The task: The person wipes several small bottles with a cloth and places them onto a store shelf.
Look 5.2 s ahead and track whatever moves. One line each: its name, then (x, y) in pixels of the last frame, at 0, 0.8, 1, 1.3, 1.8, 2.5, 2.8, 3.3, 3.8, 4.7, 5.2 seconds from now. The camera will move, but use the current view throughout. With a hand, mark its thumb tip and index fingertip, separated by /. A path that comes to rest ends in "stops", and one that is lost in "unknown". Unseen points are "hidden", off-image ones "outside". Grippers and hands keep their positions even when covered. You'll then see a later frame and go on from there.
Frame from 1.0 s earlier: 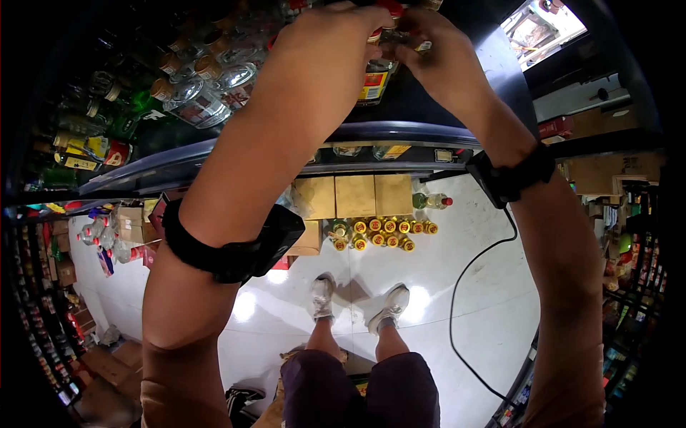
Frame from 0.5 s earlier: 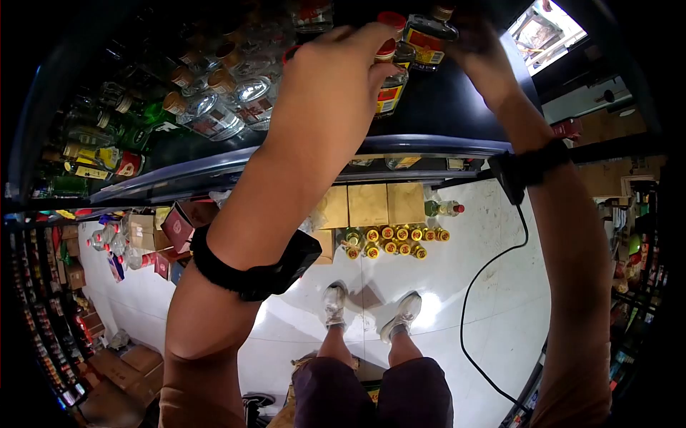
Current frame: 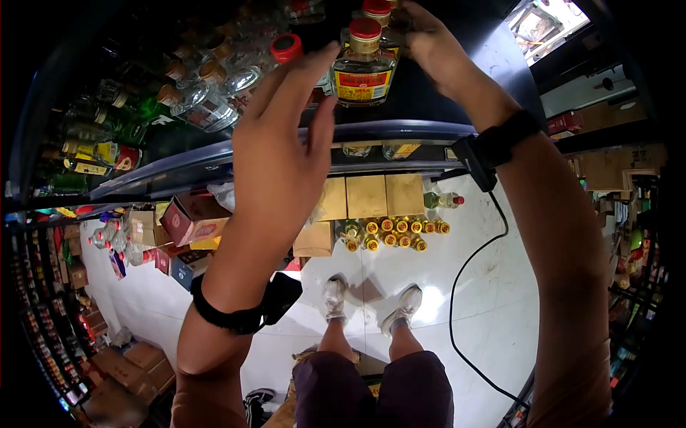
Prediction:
left hand: (325, 99)/(335, 52) (305, 381)/(307, 367) (299, 417)/(298, 409) outside outside outside outside outside outside outside outside
right hand: (379, 32)/(368, 5) (489, 312)/(476, 294) (467, 417)/(459, 407) outside outside outside outside (533, 395)/(527, 400) (578, 348)/(579, 360) (550, 370)/(552, 376) (571, 343)/(564, 337)

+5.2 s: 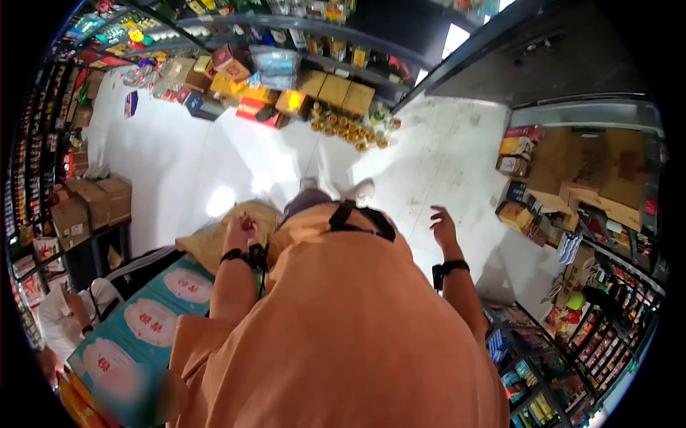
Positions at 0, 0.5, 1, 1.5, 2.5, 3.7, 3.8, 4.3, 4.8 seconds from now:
left hand: (241, 210)/(242, 212) (226, 199)/(229, 204) (215, 202)/(219, 211) (253, 218)/(256, 219) (316, 265)/(319, 264) (319, 288)/(323, 289) (315, 293)/(319, 295) (357, 305)/(359, 303) (322, 306)/(327, 307)
right hand: (438, 220)/(431, 207) (391, 254)/(393, 249) (390, 234)/(396, 238) (434, 212)/(434, 213) (443, 176)/(443, 179) (460, 277)/(462, 284) (465, 271)/(466, 279) (441, 216)/(446, 224) (444, 198)/(447, 208)

